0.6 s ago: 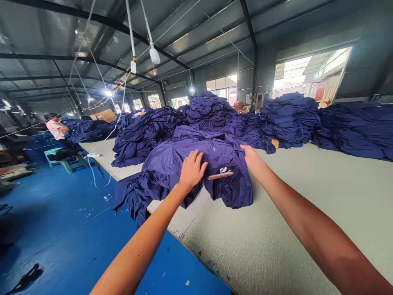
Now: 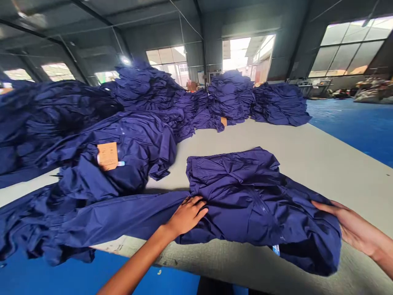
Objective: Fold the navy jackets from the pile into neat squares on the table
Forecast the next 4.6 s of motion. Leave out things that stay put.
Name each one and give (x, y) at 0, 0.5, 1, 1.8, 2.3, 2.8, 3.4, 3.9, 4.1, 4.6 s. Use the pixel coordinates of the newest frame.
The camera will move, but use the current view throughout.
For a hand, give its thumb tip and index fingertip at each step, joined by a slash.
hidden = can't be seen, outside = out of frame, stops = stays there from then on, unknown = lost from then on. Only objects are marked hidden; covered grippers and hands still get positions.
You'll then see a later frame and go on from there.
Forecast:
navy hooded jacket: (243, 201) (249, 201) (246, 203) (246, 208) (243, 177) (248, 182) (253, 178) (255, 177) (254, 179) (249, 178)
left hand: (206, 209)/(208, 204) (210, 167)/(206, 161) (212, 169)/(208, 163) (208, 172)/(210, 166) (209, 138)/(208, 131) (220, 202)/(225, 189) (215, 180)/(221, 177) (259, 166)/(260, 162) (272, 165)/(271, 161) (296, 157)/(298, 159)
right hand: (311, 203)/(306, 205) (296, 159)/(295, 161) (268, 174)/(271, 166) (282, 181)/(276, 174) unknown

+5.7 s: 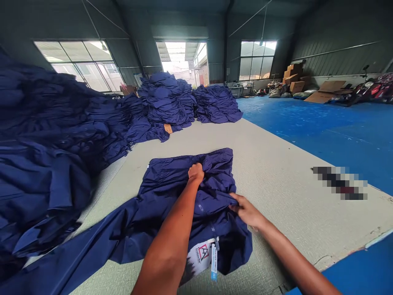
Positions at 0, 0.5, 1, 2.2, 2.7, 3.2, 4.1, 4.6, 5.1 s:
navy hooded jacket: (193, 201) (221, 162) (191, 168) (189, 215) (198, 210) (188, 224) (188, 220) (187, 193) (187, 194)
left hand: (205, 169)/(201, 167) (201, 111)/(198, 108) (137, 155)/(136, 153) (115, 226)/(126, 216) (187, 192)/(183, 182) (138, 179)/(144, 182) (138, 193)/(143, 187) (134, 153)/(134, 142) (154, 200)/(153, 191)
right hand: (230, 208)/(221, 198) (264, 133)/(261, 118) (178, 231)/(149, 216) (246, 194)/(243, 192) (209, 178)/(211, 169) (211, 173)/(213, 163) (215, 170)/(213, 163) (213, 138)/(215, 131) (220, 178)/(224, 170)

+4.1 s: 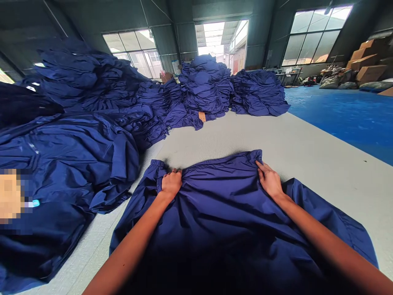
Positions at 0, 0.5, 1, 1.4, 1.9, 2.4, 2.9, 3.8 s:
navy hooded jacket: (224, 217) (226, 188) (223, 188) (223, 182) (221, 179) (219, 177) (220, 177) (221, 173)
left hand: (178, 177)/(181, 171) (178, 138)/(178, 126) (192, 187)/(190, 177) (202, 200)/(204, 188) (207, 212)/(212, 199) (224, 226)/(224, 208) (191, 180)/(193, 179) (199, 220)/(209, 204)
right hand: (260, 169)/(256, 161) (263, 132)/(265, 123) (262, 179)/(265, 170) (264, 191)/(261, 175) (260, 199)/(262, 180) (254, 226)/(248, 194) (283, 185)/(275, 179) (271, 214)/(258, 200)

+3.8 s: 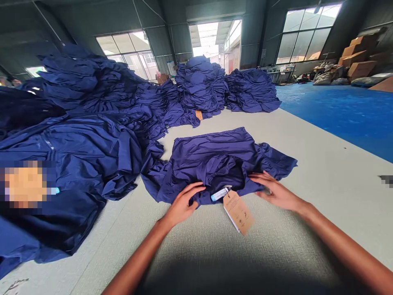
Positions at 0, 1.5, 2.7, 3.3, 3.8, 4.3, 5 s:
navy hooded jacket: (215, 160) (217, 170) (214, 170) (212, 173) (218, 174) (216, 169) (216, 163)
left hand: (197, 198)/(205, 186) (213, 172)/(211, 164) (239, 163)/(234, 156) (232, 149)/(234, 146) (182, 140)/(181, 139) (183, 138)/(182, 136) (201, 158)/(199, 153)
right hand: (257, 191)/(247, 181) (281, 155)/(288, 157) (309, 152)/(313, 151) (298, 154)/(302, 153) (241, 133)/(246, 134) (233, 127)/(237, 125) (262, 159)/(261, 150)

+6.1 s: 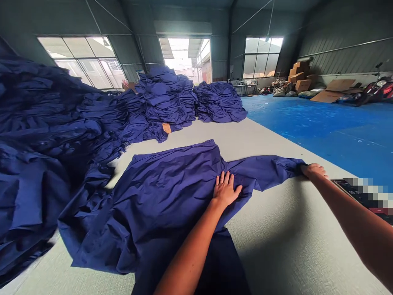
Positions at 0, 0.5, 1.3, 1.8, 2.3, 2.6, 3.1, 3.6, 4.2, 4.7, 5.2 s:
navy hooded jacket: (178, 188) (176, 189) (177, 205) (184, 197) (186, 197) (187, 195) (180, 195) (179, 191) (179, 190) (178, 191) (182, 187)
left hand: (243, 185)/(236, 173) (243, 191)/(236, 176) (191, 149)/(191, 145) (140, 195)/(142, 187) (138, 216)/(139, 202) (185, 181)/(187, 174) (228, 164)/(223, 167) (225, 162)/(221, 166) (226, 159)/(223, 164) (224, 164)/(225, 160) (232, 176)/(231, 168)
right hand: (298, 158)/(297, 160) (308, 125)/(319, 126) (233, 185)/(251, 162) (259, 197)/(251, 185) (259, 198)/(250, 187) (252, 195)/(249, 186) (249, 192)/(247, 184) (259, 188)/(254, 183) (256, 189)/(253, 187) (260, 191)/(255, 187) (244, 197)/(240, 186)

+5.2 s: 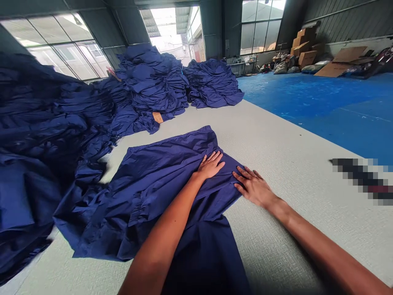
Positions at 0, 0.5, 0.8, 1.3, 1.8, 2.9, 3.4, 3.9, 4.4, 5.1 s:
navy hooded jacket: (172, 179) (174, 189) (169, 191) (166, 192) (169, 190) (165, 182) (166, 182) (171, 190) (170, 192) (172, 186)
left hand: (224, 163)/(224, 155) (143, 191)/(145, 185) (131, 213)/(130, 205) (113, 220)/(126, 211) (124, 213)/(130, 202) (124, 215)/(130, 204) (122, 216)/(128, 205) (116, 219)/(126, 209) (131, 219)/(138, 203) (150, 215)/(147, 199)
right hand: (236, 184)/(233, 173) (237, 181)/(234, 177) (233, 180)/(233, 170) (201, 173)/(204, 165) (201, 174)/(205, 164) (199, 173)/(203, 164) (198, 174)/(202, 166) (200, 174)/(204, 166) (200, 172)/(203, 162) (209, 174)/(211, 164)

